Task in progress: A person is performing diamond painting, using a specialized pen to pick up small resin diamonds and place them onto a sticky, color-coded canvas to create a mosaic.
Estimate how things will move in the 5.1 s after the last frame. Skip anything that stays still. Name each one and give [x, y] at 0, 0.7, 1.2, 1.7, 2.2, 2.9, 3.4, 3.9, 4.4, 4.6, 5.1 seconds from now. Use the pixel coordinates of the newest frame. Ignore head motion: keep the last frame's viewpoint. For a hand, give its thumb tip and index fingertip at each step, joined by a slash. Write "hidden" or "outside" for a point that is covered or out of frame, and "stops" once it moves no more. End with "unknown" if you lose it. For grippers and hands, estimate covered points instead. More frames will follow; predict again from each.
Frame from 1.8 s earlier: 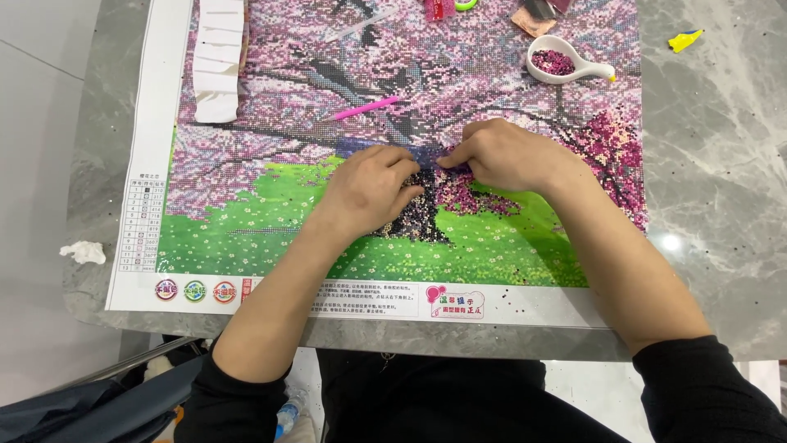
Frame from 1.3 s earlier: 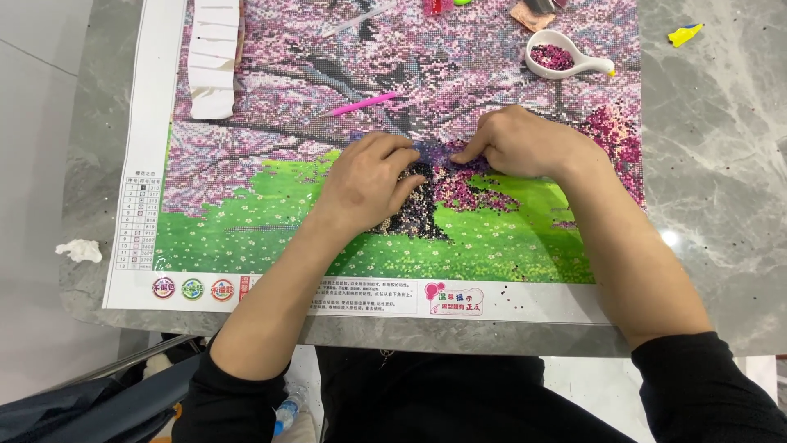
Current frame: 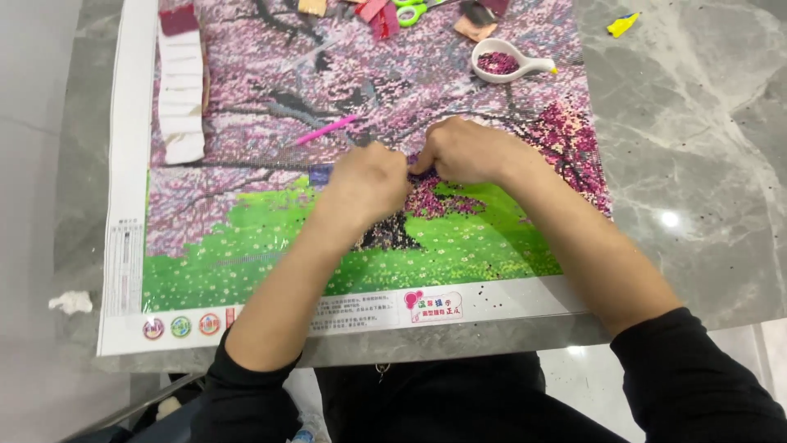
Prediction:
left hand: [401, 180]/[388, 182] [403, 166]/[402, 181] [411, 172]/[407, 184] [393, 168]/[389, 186] [405, 166]/[390, 178] [382, 169]/[381, 180] [365, 171]/[366, 178] [376, 169]/[359, 173] [376, 171]/[353, 172] [356, 164]/[337, 163] [319, 134]/[313, 135]
right hand: [442, 153]/[415, 167] [448, 154]/[420, 170] [467, 143]/[440, 158] [466, 148]/[420, 154] [462, 149]/[429, 159] [426, 158]/[404, 166] [427, 156]/[402, 166] [415, 160]/[413, 172] [416, 167]/[401, 168] [409, 170]/[400, 170] [419, 179]/[408, 166]

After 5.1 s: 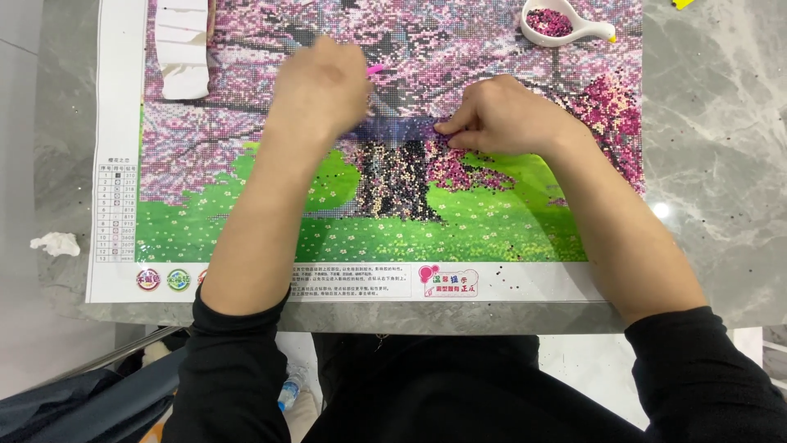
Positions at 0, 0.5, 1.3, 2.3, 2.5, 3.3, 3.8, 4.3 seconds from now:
pink diamond painting pen: [350, 76] [348, 79] outside [451, 74] [513, 88] [546, 143] [548, 137] [504, 139]
small red wax square: hidden [459, 127] [454, 126] [535, 114] [554, 115] [556, 130] [563, 106] [572, 119]
left hand: [348, 87]/[340, 88] [321, 83]/[323, 84] [378, 22]/[388, 13] [525, 111]/[518, 87] [581, 132]/[572, 108] [585, 118]/[586, 116] [603, 109]/[601, 103] [594, 129]/[596, 111]
right hand: [451, 150]/[440, 135] [472, 132]/[460, 123] [461, 135]/[457, 133] [541, 101]/[568, 99] [553, 104]/[596, 105] [567, 142]/[596, 125] [554, 124]/[598, 110] [571, 146]/[626, 113]

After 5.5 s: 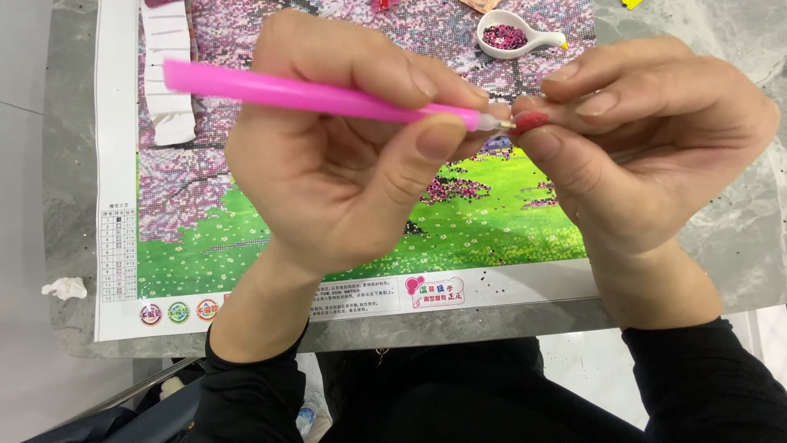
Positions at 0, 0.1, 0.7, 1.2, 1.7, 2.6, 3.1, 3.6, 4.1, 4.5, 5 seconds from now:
pink diamond painting pen: [338, 101] [347, 117] [375, 156] [370, 150] [388, 178] [415, 215] [471, 205] [513, 152] [451, 200] [347, 95] [359, 71]
small red wax square: [530, 122] [531, 119] [527, 112] [525, 115] [537, 124] [547, 133] [558, 111] [562, 110] [570, 108] [570, 109] [577, 103]
left hand: [448, 110]/[411, 82] [458, 120]/[424, 94] [478, 142]/[461, 120] [471, 139]/[466, 119] [426, 150]/[480, 151] [523, 186]/[498, 161] [522, 171]/[507, 176] [505, 183]/[512, 183] [503, 179]/[502, 171] [419, 113]/[381, 68] [383, 68]/[410, 71]
right hand: [529, 131]/[594, 104] [527, 130]/[594, 105] [523, 120]/[590, 103] [527, 130]/[584, 106] [543, 143]/[602, 104] [555, 142]/[617, 110] [563, 112]/[632, 90] [567, 119]/[637, 97] [584, 113]/[652, 99] [583, 113]/[650, 112] [592, 109]/[640, 98]

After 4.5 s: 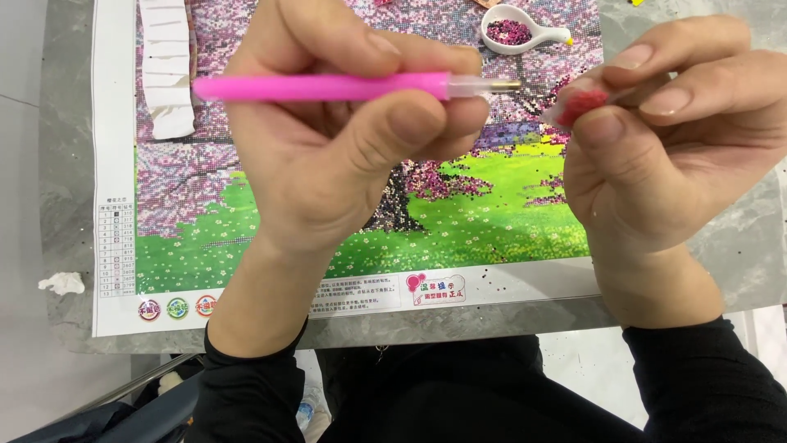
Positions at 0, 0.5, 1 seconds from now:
pink diamond painting pen: [357, 87] [368, 63] [434, 110]
left hand: [431, 107]/[391, 60] [393, 59]/[420, 64] [483, 167]/[453, 126]
right hand: [595, 109]/[664, 109] [604, 105]/[654, 95] [466, 66]/[475, 64]

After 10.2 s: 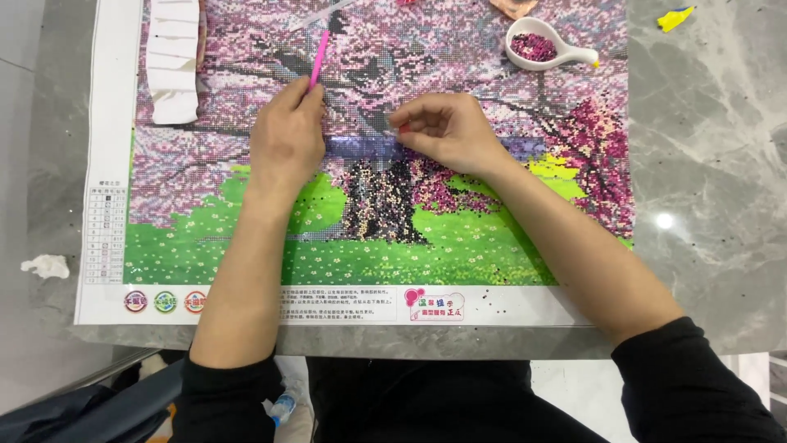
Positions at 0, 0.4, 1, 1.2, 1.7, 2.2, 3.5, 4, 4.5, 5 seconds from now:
pink diamond painting pen: [317, 64] [342, 99] [368, 132] [375, 135] [392, 146] [358, 129] [434, 222] [435, 223] [401, 189] [396, 177]
left hand: [320, 102]/[317, 95] [325, 113]/[327, 98] [382, 141]/[386, 132] [386, 143]/[391, 135] [392, 144]/[394, 141] [374, 142]/[376, 137] [435, 241]/[441, 236] [428, 240]/[435, 237] [424, 218]/[423, 214] [423, 199]/[419, 190]
right hand: [401, 140]/[389, 126] [399, 144]/[389, 119] [394, 154]/[387, 124] [395, 155]/[386, 127] [398, 154]/[386, 130] [398, 150]/[389, 129] stops

